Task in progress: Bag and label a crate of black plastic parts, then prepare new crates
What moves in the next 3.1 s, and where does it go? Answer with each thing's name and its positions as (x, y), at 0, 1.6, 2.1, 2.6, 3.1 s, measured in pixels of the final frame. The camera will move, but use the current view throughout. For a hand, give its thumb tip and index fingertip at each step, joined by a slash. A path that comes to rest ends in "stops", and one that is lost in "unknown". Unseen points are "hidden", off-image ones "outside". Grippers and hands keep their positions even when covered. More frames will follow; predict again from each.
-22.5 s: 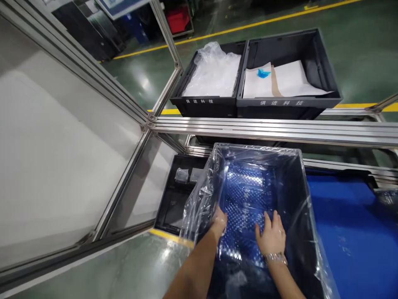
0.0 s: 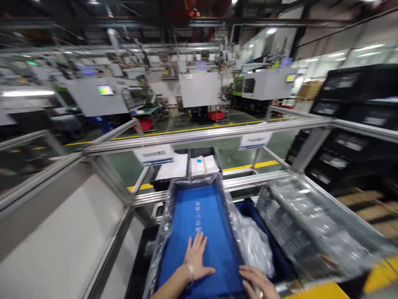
clear plastic tray: hidden (277, 207) (182, 239) (186, 244) (192, 240)
left hand: (214, 278)/(206, 239) (262, 227)/(242, 211) (152, 237)/(149, 228) (174, 238)/(167, 223) (183, 244)/(175, 232)

